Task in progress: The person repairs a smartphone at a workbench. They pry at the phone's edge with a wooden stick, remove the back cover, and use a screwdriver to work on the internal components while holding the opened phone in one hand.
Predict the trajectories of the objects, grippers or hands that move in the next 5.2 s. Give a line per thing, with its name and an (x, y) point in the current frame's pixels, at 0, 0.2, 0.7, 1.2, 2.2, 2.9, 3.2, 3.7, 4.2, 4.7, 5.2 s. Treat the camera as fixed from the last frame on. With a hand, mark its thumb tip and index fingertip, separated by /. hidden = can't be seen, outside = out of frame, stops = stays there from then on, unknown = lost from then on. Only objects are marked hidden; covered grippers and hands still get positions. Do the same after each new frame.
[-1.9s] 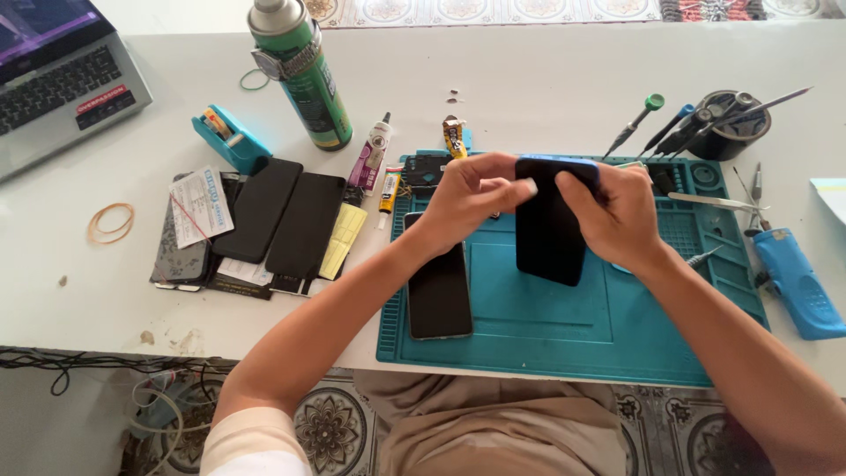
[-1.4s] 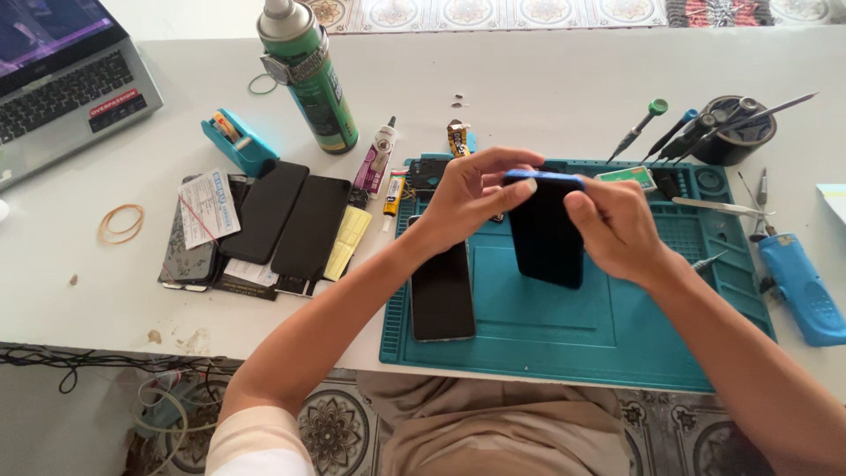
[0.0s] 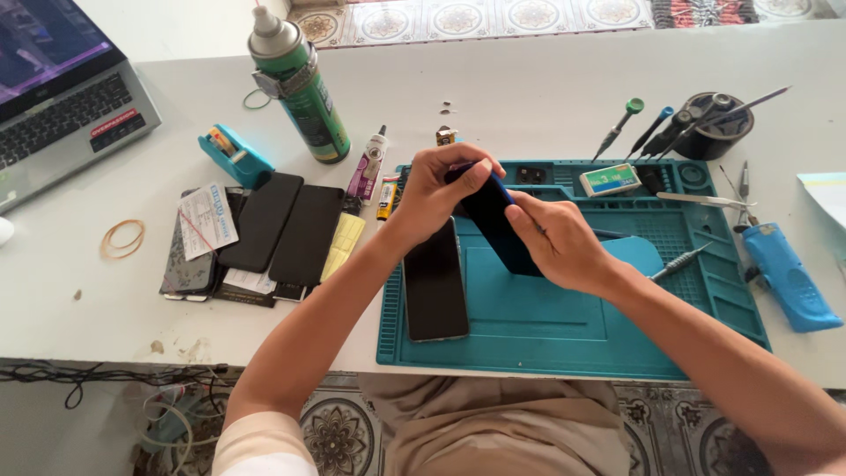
black phone with blue edges: (500, 218) (491, 219) (494, 219) (490, 216) (518, 172) (528, 171) (531, 186) (535, 179) (478, 210) (522, 214) (438, 165)
left hand: (486, 167)/(495, 171) (488, 171)/(493, 172) (499, 185)/(498, 184) (496, 181)/(495, 180) (490, 161)/(492, 149) (484, 158)/(495, 147) (502, 180)/(506, 165) (482, 144)/(452, 177) (426, 113)/(421, 166) (521, 255)/(511, 178) (465, 170)/(417, 134)
right hand: (510, 210)/(494, 199) (512, 210)/(497, 204) (505, 219)/(498, 197) (507, 213)/(499, 196) (540, 176)/(536, 158) (552, 168)/(546, 154) (553, 172)/(553, 161) (612, 133)/(625, 175) (537, 197)/(563, 229) (562, 167)/(553, 192) (461, 340)/(446, 233)

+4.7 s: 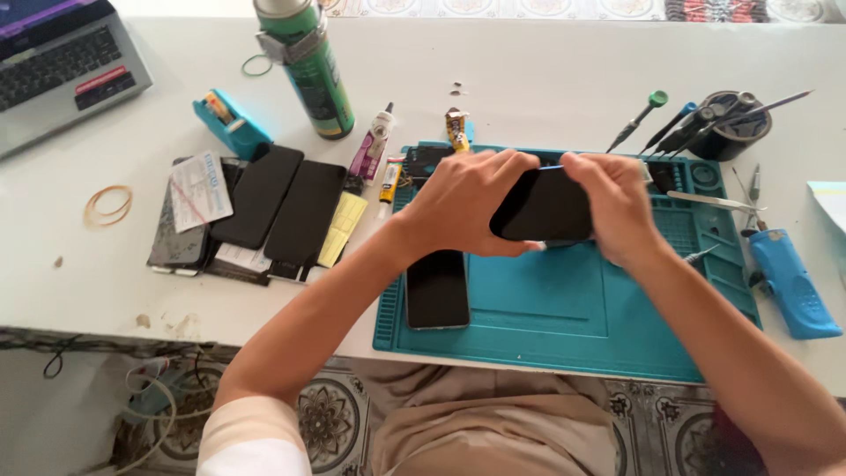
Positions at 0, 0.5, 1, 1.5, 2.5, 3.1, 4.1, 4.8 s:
black phone with blue edges: (539, 205) (455, 150) (426, 177) (422, 202) (439, 256) (437, 259) (438, 280) (438, 280)
smartphone with light-colored frame: (438, 271) (438, 271) (443, 282) (456, 292) (580, 159) (598, 160) (557, 205) (514, 173)
left hand: (529, 245)/(526, 168) (476, 157)/(430, 117) (455, 175)/(392, 119) (454, 198)/(387, 166) (468, 251)/(429, 195) (468, 248)/(428, 204) (543, 180)/(525, 176) (483, 155)/(487, 176)
right hand: (574, 160)/(562, 185) (463, 324)/(454, 218) (473, 359)/(431, 240) (465, 283)/(459, 208) (650, 108)/(638, 88) (667, 97)/(656, 85) (618, 137)/(619, 122) (538, 220)/(551, 159)

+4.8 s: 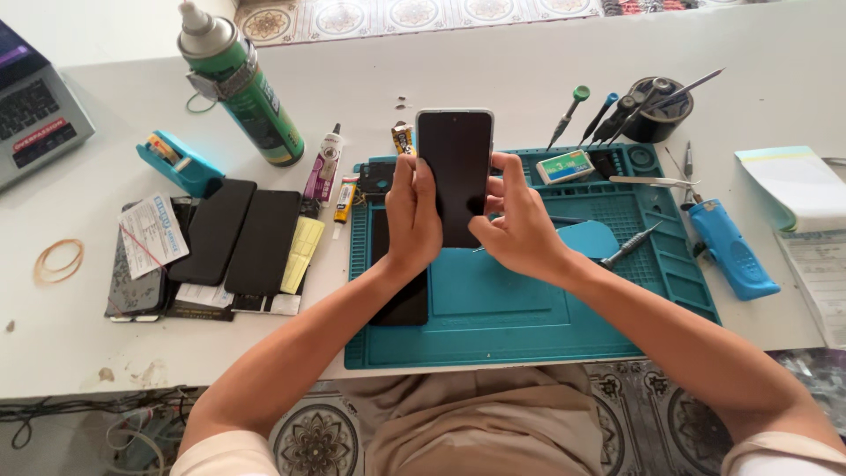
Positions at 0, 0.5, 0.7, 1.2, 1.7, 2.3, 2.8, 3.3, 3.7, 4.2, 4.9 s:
smartphone with light-colored frame: (455, 177) (434, 169) (433, 170) (430, 169) (438, 171) (434, 171) (435, 166) (429, 155) (423, 159) stops
lavender phone case: hidden hidden hidden hidden hidden hidden hidden (441, 147) (428, 154) (423, 152) (420, 159)
left hand: (420, 165)/(428, 183) (407, 156)/(422, 169) (402, 154)/(432, 154) (397, 153)/(438, 163) (404, 159)/(440, 175) (401, 155)/(442, 167) (404, 151)/(444, 155) (468, 171)/(412, 139) (427, 149)/(430, 155) (422, 146)/(424, 153) (416, 151)/(426, 157)
right hand: (478, 217)/(481, 162) (470, 230)/(462, 170) (467, 234)/(461, 166) (470, 232)/(462, 158) (466, 216)/(464, 178) (466, 233)/(456, 180) (469, 238)/(451, 174) (475, 222)/(462, 165) (483, 221)/(459, 189) (479, 218)/(466, 191) (485, 209)/(474, 184)

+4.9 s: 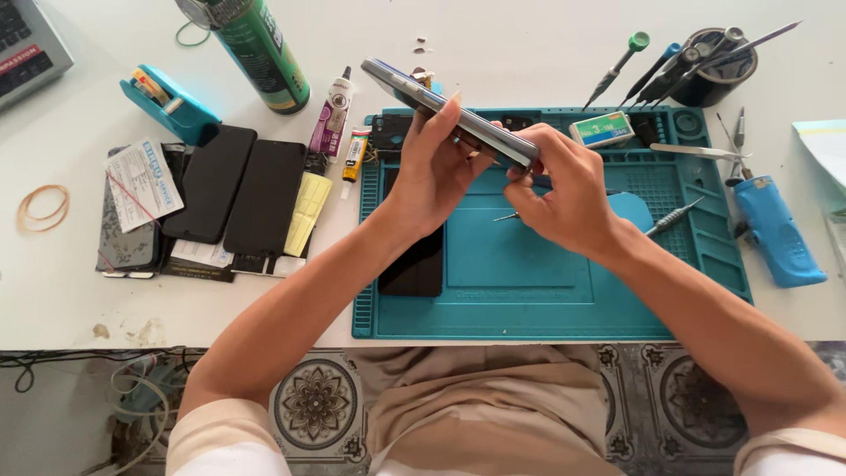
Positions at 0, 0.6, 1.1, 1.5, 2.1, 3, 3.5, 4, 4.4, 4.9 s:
smartphone with light-colored frame: (448, 119) (439, 114) (445, 116) (444, 115) (449, 127) (396, 101) (448, 138) (451, 141) (450, 144) (445, 151)
lavender phone case: (452, 114) (441, 111) (448, 111) (449, 105) (481, 89) (407, 266) stops
light blue phone back cover: hidden hidden hidden hidden (460, 128) (397, 98) (459, 135) (464, 141) (526, 90) (480, 113)
left hand: (448, 105)/(456, 113) (423, 113)/(440, 90) (477, 116)/(474, 110) (475, 126)/(458, 83) (452, 152)/(471, 104) (325, 49)/(430, 54) (409, 90)/(485, 95) (418, 86)/(488, 91) (407, 84)/(481, 100) (389, 81)/(474, 92)
right hand: (515, 174)/(507, 145) (500, 196)/(493, 152) (520, 178)/(508, 131) (518, 175)/(517, 148) (544, 120)/(558, 111) (444, 306)/(458, 258) (465, 227)/(497, 130) (459, 226)/(496, 132) (527, 140)/(564, 82) (516, 185)/(485, 160)

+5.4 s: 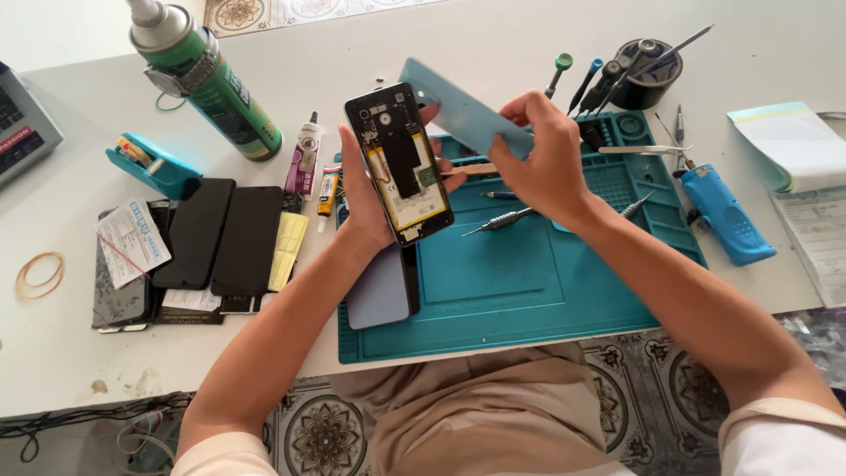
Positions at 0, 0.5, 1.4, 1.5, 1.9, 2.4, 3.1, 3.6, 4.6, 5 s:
smartphone with light-colored frame: (399, 164) (391, 160) (425, 179) (412, 173) (404, 171) (402, 171) (402, 172) stops
light blue phone back cover: (469, 118) (433, 227) (433, 244) stops
dark gray precision screwdriver: (504, 219) (507, 191) (512, 142) (524, 162) (504, 188) (503, 184) (498, 192) (505, 187) (498, 188) (500, 193)
left hand: (334, 126)/(430, 109) (322, 125)/(421, 104) (383, 131)/(432, 109) (370, 128)/(411, 102) (374, 128)/(397, 104) (382, 129)/(400, 108) (385, 130)/(403, 110) (388, 129)/(405, 110) (387, 130)/(414, 114) (392, 135)/(424, 122)
right hand: (496, 138)/(506, 121) (453, 172)/(458, 212) (507, 156)/(518, 135) (502, 182)/(508, 161) (488, 205)/(493, 187) (487, 197)/(499, 183) (487, 211)/(488, 187) (484, 202)/(497, 161) (500, 201)/(506, 184) (496, 205)/(509, 190)

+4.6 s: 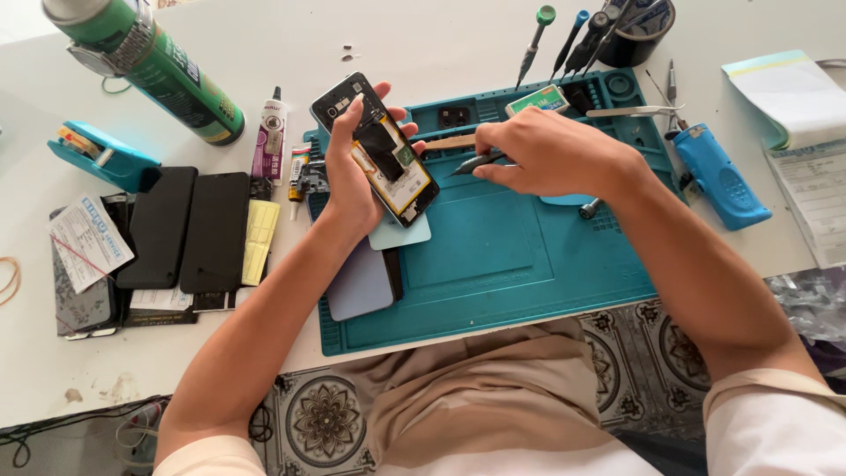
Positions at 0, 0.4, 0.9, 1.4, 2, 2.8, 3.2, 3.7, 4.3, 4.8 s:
smartphone with light-colored frame: (375, 151) (379, 154) (395, 166) (381, 153) (371, 152) stops
dark gray precision screwdriver: (477, 163) (479, 168) (506, 166) (492, 161) (479, 170) (473, 177) (473, 178) (474, 178) (483, 165) (472, 175)
left hand: (353, 103)/(384, 83) (359, 109)/(395, 92) (344, 105)/(422, 108) (348, 110)/(396, 94) (359, 112)/(376, 91) stops
right hand: (482, 175)/(488, 156) (478, 181)/(491, 163) (498, 173)/(516, 168) (490, 170)/(506, 160) (466, 183)/(500, 185) (464, 196)/(478, 184) (461, 196)/(478, 159) (466, 203)/(475, 139) (487, 182)/(484, 158) (473, 190)/(474, 170)

